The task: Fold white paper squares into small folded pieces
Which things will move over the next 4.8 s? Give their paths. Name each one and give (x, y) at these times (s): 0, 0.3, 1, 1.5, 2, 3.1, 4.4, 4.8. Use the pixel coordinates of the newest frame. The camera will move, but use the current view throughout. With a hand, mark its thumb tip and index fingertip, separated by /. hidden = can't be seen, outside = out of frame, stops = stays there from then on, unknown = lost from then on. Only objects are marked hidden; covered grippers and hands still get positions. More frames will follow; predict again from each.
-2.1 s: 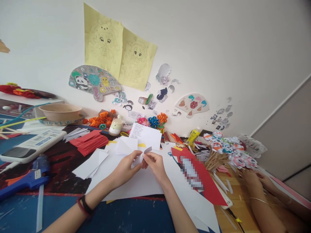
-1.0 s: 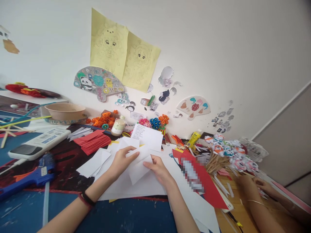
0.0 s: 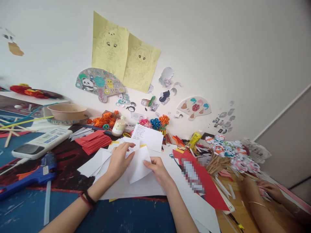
white paper sheet: (139, 164) (144, 163) (145, 155) (144, 156) (145, 166) (131, 154) hidden (146, 160)
left hand: (134, 152)/(136, 147) (142, 160)/(145, 154) (143, 161)/(144, 156) (141, 159)/(142, 162) (143, 160)/(143, 166) (127, 144)/(126, 147) (136, 160)/(136, 167) (145, 165)/(146, 155)
right hand: (145, 161)/(141, 161) (147, 158)/(142, 159) (146, 161)/(146, 158) (148, 157)/(149, 153) (150, 156)/(152, 158) (151, 158)/(150, 161) unknown

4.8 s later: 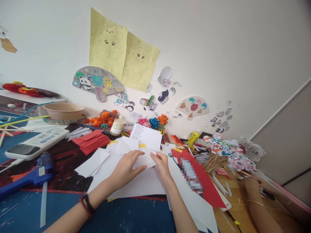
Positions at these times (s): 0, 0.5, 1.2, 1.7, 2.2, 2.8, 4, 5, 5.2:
white paper sheet: (145, 160) (146, 162) (145, 157) (143, 166) (140, 174) (139, 183) (141, 177) stops
left hand: (144, 164)/(145, 155) (145, 169)/(147, 155) (143, 159)/(145, 154) (141, 155)/(144, 158) (142, 158)/(141, 161) (142, 163)/(143, 166) (142, 159)/(142, 162) stops
right hand: (153, 153)/(152, 159) (152, 152)/(147, 152) (149, 155)/(145, 150) (149, 156)/(146, 153) (146, 160)/(145, 161) (144, 164)/(143, 167) (145, 159)/(144, 163) (146, 157)/(142, 159) (146, 157)/(142, 160)

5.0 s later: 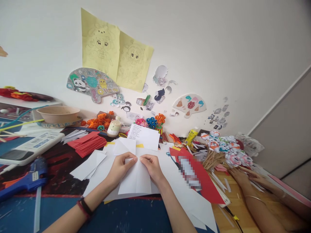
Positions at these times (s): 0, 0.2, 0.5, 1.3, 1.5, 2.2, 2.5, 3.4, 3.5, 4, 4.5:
white paper sheet: (137, 176) (137, 176) (135, 174) (135, 174) (135, 174) (135, 175) (136, 174) (137, 168) (137, 167) (138, 167) (137, 170)
right hand: (142, 157)/(138, 160) (142, 157)/(138, 160) (140, 161)/(138, 161) (140, 160)/(140, 161) (139, 160)/(140, 162) (139, 160)/(140, 162) (140, 160)/(140, 161) (143, 156)/(140, 154) (143, 156)/(141, 154) (143, 156)/(142, 155) (141, 160)/(141, 164)

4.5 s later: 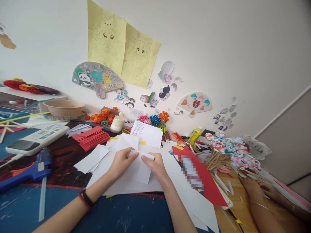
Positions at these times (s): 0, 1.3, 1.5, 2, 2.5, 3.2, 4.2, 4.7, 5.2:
white paper sheet: (139, 167) (140, 167) (140, 166) (139, 165) (139, 165) (138, 162) (139, 161) (138, 159) (137, 159)
left hand: (138, 153)/(137, 156) (138, 153)/(139, 154) (137, 152)/(138, 153) (137, 153)/(138, 155) (137, 153)/(138, 154) (136, 151)/(135, 156) (136, 151)/(130, 161) (134, 150)/(124, 160) (131, 150)/(122, 160)
right hand: (144, 157)/(144, 161) (147, 153)/(143, 157) (146, 153)/(142, 152) (146, 153)/(143, 157) (146, 153)/(143, 156) (144, 154)/(141, 153) (144, 154)/(142, 152) (144, 154)/(142, 157) (144, 154)/(141, 158)

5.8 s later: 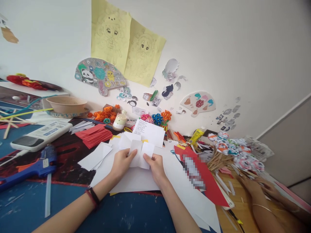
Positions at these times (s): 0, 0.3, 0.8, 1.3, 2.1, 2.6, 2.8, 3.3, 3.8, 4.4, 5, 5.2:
white paper sheet: (141, 155) (141, 155) (142, 154) (142, 153) (144, 151) stops
left hand: (137, 149)/(128, 159) (137, 149)/(128, 159) (138, 150)/(129, 159) (137, 149)/(128, 159) (138, 151)/(130, 160) (137, 151)/(128, 160) (137, 150)/(129, 159) (141, 153)/(137, 160) (142, 159)/(142, 163) stops
right hand: (146, 154)/(143, 156) (146, 154)/(143, 155) (144, 156)/(142, 154) (145, 154)/(143, 154) (145, 154)/(143, 155) (145, 154)/(144, 155) (145, 154)/(143, 157) (145, 159)/(143, 157) (146, 160)/(145, 160) (145, 162)/(144, 163) stops

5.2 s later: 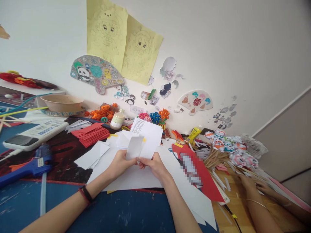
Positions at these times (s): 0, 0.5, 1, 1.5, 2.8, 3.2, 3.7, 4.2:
left hand: (140, 158)/(139, 163) (141, 157)/(140, 163) (140, 154)/(138, 161) (140, 154)/(137, 162) (138, 149)/(133, 166) (138, 156)/(135, 162) (136, 148)/(134, 153) unknown
right hand: (141, 158)/(139, 160) (142, 157)/(140, 159) (145, 156)/(144, 158) (145, 156)/(145, 158) (147, 153)/(144, 160) (141, 158)/(138, 170) (136, 164)/(134, 169) (140, 159)/(136, 162)

